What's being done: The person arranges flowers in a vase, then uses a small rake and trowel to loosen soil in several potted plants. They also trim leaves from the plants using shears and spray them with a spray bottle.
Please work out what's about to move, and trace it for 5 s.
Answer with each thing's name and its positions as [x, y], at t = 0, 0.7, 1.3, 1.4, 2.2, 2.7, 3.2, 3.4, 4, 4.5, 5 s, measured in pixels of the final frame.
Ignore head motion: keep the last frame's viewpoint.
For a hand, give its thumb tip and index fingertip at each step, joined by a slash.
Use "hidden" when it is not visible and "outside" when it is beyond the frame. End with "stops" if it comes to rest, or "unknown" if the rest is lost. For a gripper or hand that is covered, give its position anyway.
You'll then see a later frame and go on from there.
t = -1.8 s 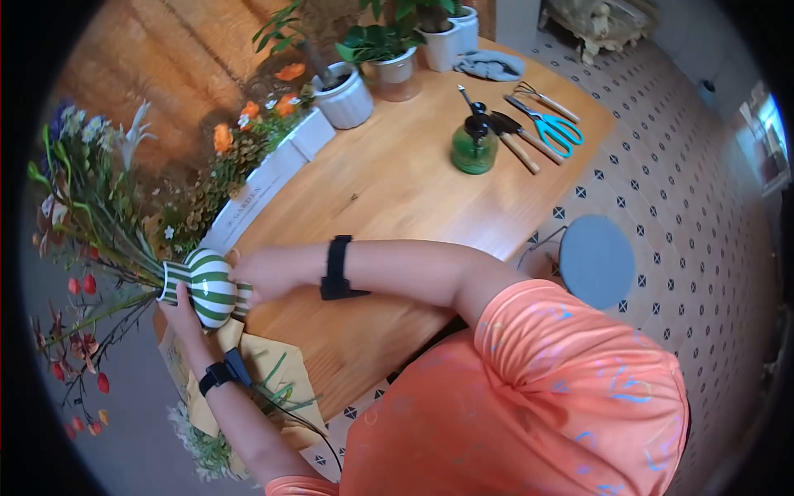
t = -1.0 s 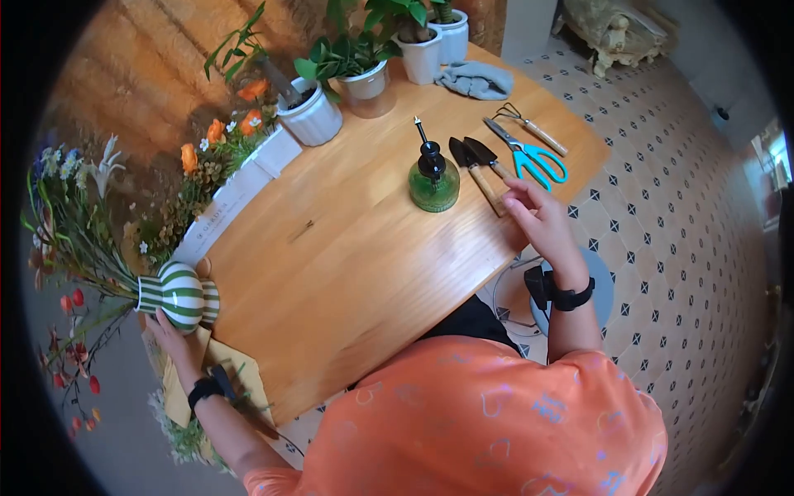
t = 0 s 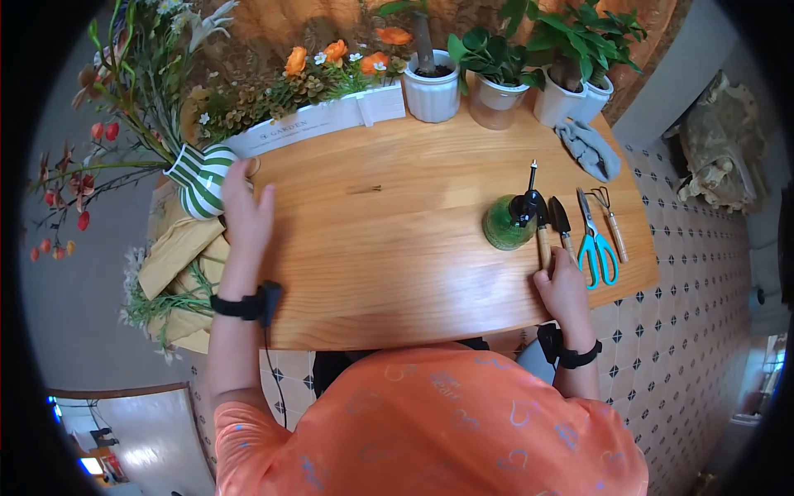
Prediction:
wide trowel with wooden handle: [542, 233] [407, 112] [394, 96] [399, 100] [358, 90] [339, 99] [316, 107] [323, 107] [304, 112] [296, 113] [347, 132]
left hand: [261, 188]/[241, 163] [371, 104]/[379, 91] [354, 127]/[366, 106] [345, 144]/[357, 123] [324, 132]/[332, 110] [301, 132]/[305, 107] [294, 139]/[295, 113] [290, 138]/[289, 113] [278, 131]/[287, 111] [272, 135]/[274, 117] [279, 144]/[280, 119]
right hand: [545, 270]/[555, 249] [415, 136]/[419, 118] [393, 107]/[402, 98] [398, 118]/[407, 106] [348, 90]/[359, 87] [331, 103]/[338, 96] [308, 110]/[319, 104] [316, 111]/[325, 107] [299, 119]/[308, 112] [294, 119]/[301, 114] [370, 201]/[377, 153]

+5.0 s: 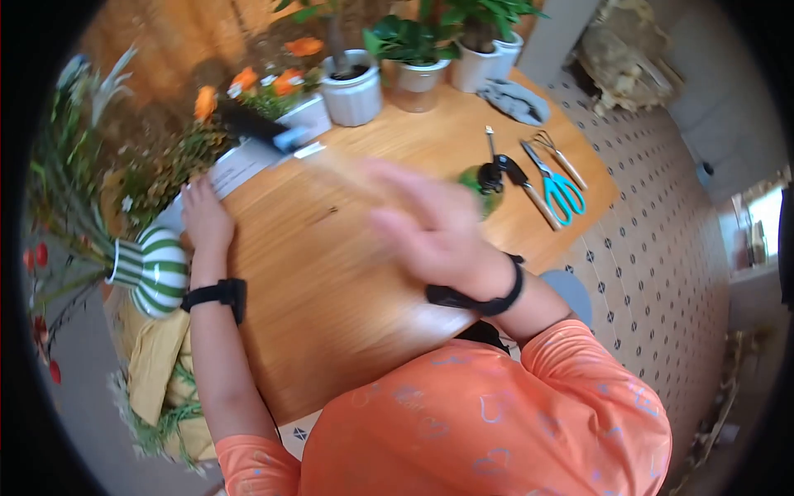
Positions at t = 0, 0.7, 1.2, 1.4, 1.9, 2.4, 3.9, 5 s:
wide trowel with wooden handle: [308, 154] [511, 189] [507, 186] [514, 186] stops
green glass spray bottle: [480, 187] [480, 187] [480, 187] [490, 189] [451, 190] [218, 194] [270, 108] [446, 166]
left hand: [213, 202]/[205, 175] [328, 195]/[306, 161] [482, 206]/[456, 160] [501, 204]/[476, 165] [460, 202]/[444, 175] [233, 171]/[215, 162] [289, 102]/[265, 97] [458, 165]/[440, 142]
right hand: [371, 219]/[365, 163] [531, 216]/[535, 196] [531, 218]/[536, 200] [530, 220]/[534, 200] [452, 195]/[453, 153] [176, 128]/[175, 115] [232, 52]/[236, 46] [514, 162]/[516, 138]

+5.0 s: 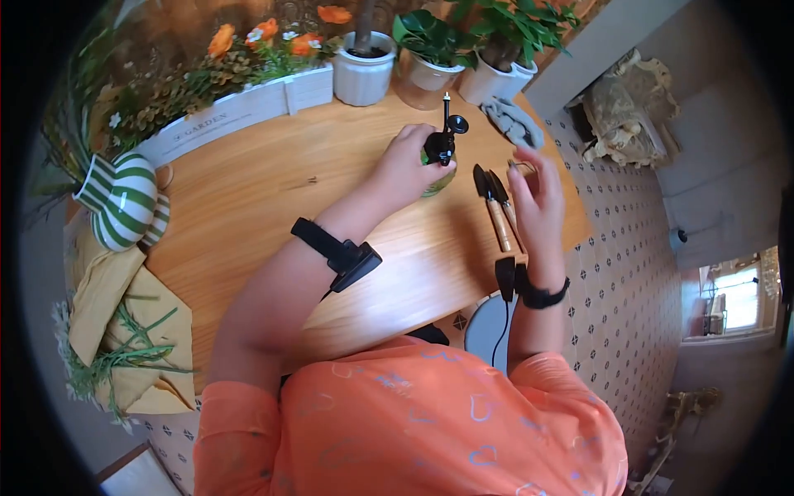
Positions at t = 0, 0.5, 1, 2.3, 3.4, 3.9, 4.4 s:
green glass spray bottle: [437, 164] [457, 175] [475, 185] stops
small money tree in white ribbed pot: [363, 69] [363, 69] [363, 69] [323, 159] [322, 194] stops
turquoise-handled shears: [531, 208] [531, 208] [531, 208] [531, 208] [530, 212] [557, 233] [396, 221]
right hand: [505, 175]/[513, 153] [507, 240]/[511, 229] [513, 227]/[518, 218] [530, 236]/[534, 231] [539, 233]/[544, 231] [554, 259]/[551, 245] [440, 270]/[379, 262]

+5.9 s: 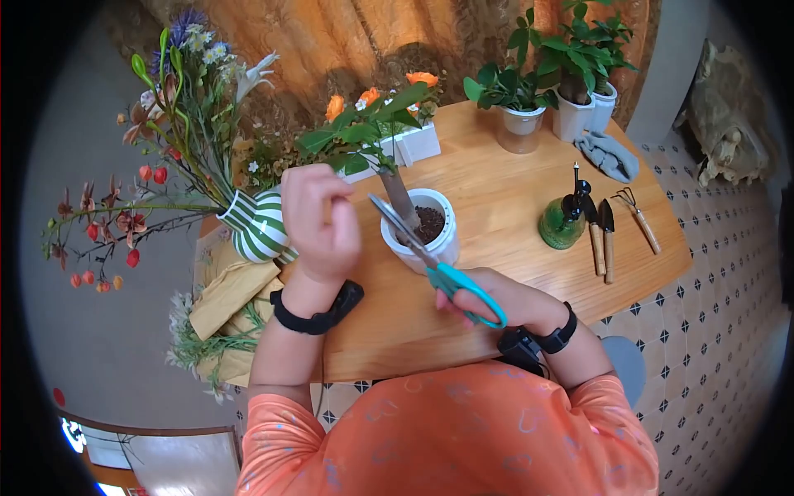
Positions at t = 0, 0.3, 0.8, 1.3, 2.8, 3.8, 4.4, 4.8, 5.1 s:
green glass spray bottle: [563, 221] [563, 221] [563, 221] [563, 221] [563, 221] [507, 274] [443, 244] [452, 222] [478, 212]
turquoise-handled shears: [437, 267] [401, 252] [390, 241] [426, 264] [627, 244] [616, 260] stops
left hand: [342, 201]/[348, 188] [350, 192]/[345, 144] [360, 180]/[356, 123] [339, 189]/[313, 146] [342, 220]/[331, 187] [509, 305]/[501, 241] [420, 256]/[401, 236] [424, 231]/[405, 216] [447, 227]/[427, 211]
right hand: [454, 288]/[444, 302] [401, 276]/[407, 295] [382, 244]/[377, 272] [427, 282]/[426, 300] [630, 261]/[638, 263] [508, 242]/[504, 228] [397, 177]/[392, 156] [398, 144]/[398, 122] [446, 113]/[445, 92]

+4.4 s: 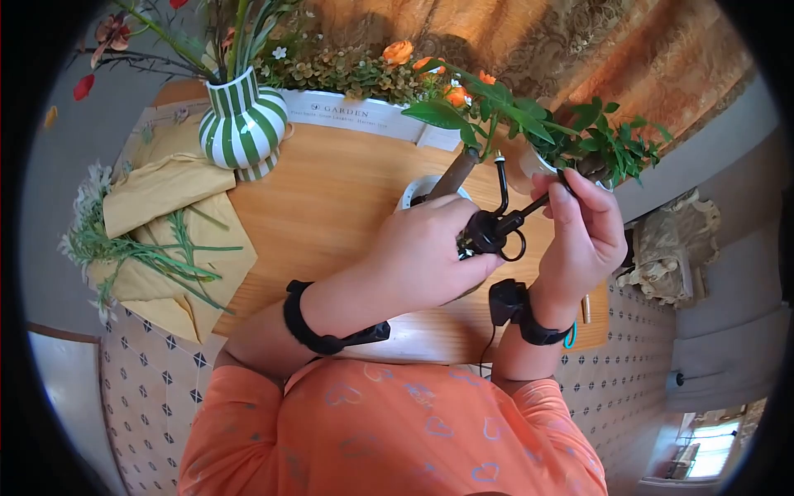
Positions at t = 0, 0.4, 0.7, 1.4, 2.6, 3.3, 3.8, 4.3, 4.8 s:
green glass spray bottle: [469, 248] [492, 233] [525, 238] [433, 291] [485, 262] [537, 284] stops
small money tree in white ribbed pot: [431, 197] [431, 197] [431, 197] [431, 197] [431, 197] [431, 197] [431, 197] [450, 206] [492, 154]
left hand: [494, 261]/[474, 231] [515, 241]/[493, 215] [539, 250]/[520, 224] [455, 298]/[443, 272] [501, 267]/[489, 242] [480, 267]/[494, 240] [411, 239]/[395, 180] [456, 236]/[445, 179] [502, 175]/[476, 131]
right hand: [549, 191]/[561, 173] [572, 169]/[584, 154] [621, 181]/[629, 168] [486, 241]/[490, 231] [494, 253]/[559, 212] [565, 277]/[588, 261] [569, 281]/[592, 268] [573, 179]/[568, 189] [557, 161]/[551, 169]

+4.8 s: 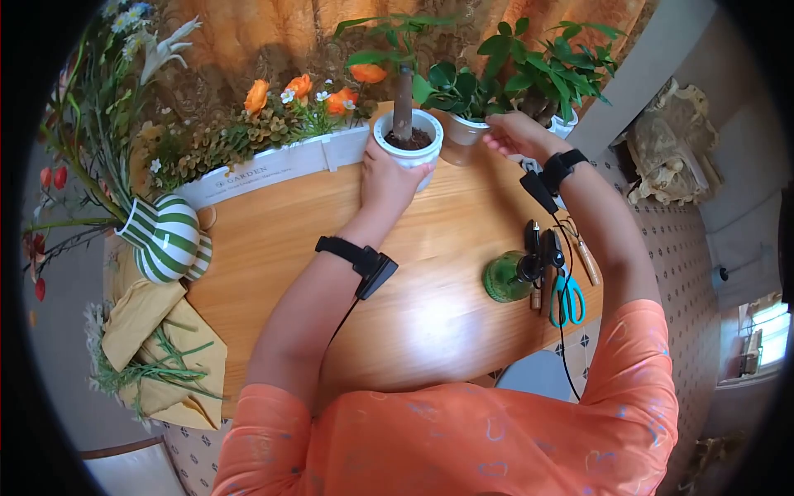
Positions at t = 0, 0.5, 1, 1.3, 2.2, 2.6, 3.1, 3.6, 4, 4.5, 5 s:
narrow trowel with wooden handle: hidden hidden hidden hidden [564, 321] [558, 281] [552, 271] [545, 269] [536, 287] stops
round-leaved plant in clear and white pot: [465, 119] [472, 156] [429, 209] [394, 242] [297, 272] [288, 278] [298, 285] [297, 273] [298, 276] [304, 270] [301, 279]
small rake with wooden handle: [583, 252] [583, 252] [583, 252] [583, 252] [583, 252] [583, 252] [583, 252] [583, 252] [580, 247] [427, 385] [383, 307]
left hand: [425, 166]/[374, 131] [426, 151]/[370, 124] [387, 196]/[404, 192] [357, 216]/[375, 208] [250, 276]/[262, 262] [249, 278]/[261, 258] [297, 333]/[277, 281] [295, 323]/[281, 272] [293, 330]/[273, 268] [310, 320]/[285, 264] [305, 335]/[275, 277]
right hand: [488, 118]/[486, 129] [502, 151]/[498, 154] [480, 202]/[479, 212] [444, 243]/[444, 248] [464, 366]/[454, 341] [555, 300]/[561, 296] [542, 299]/[552, 288] [543, 297]/[550, 293] [588, 278]/[593, 273] [476, 392]/[459, 371] [407, 329]/[416, 321]

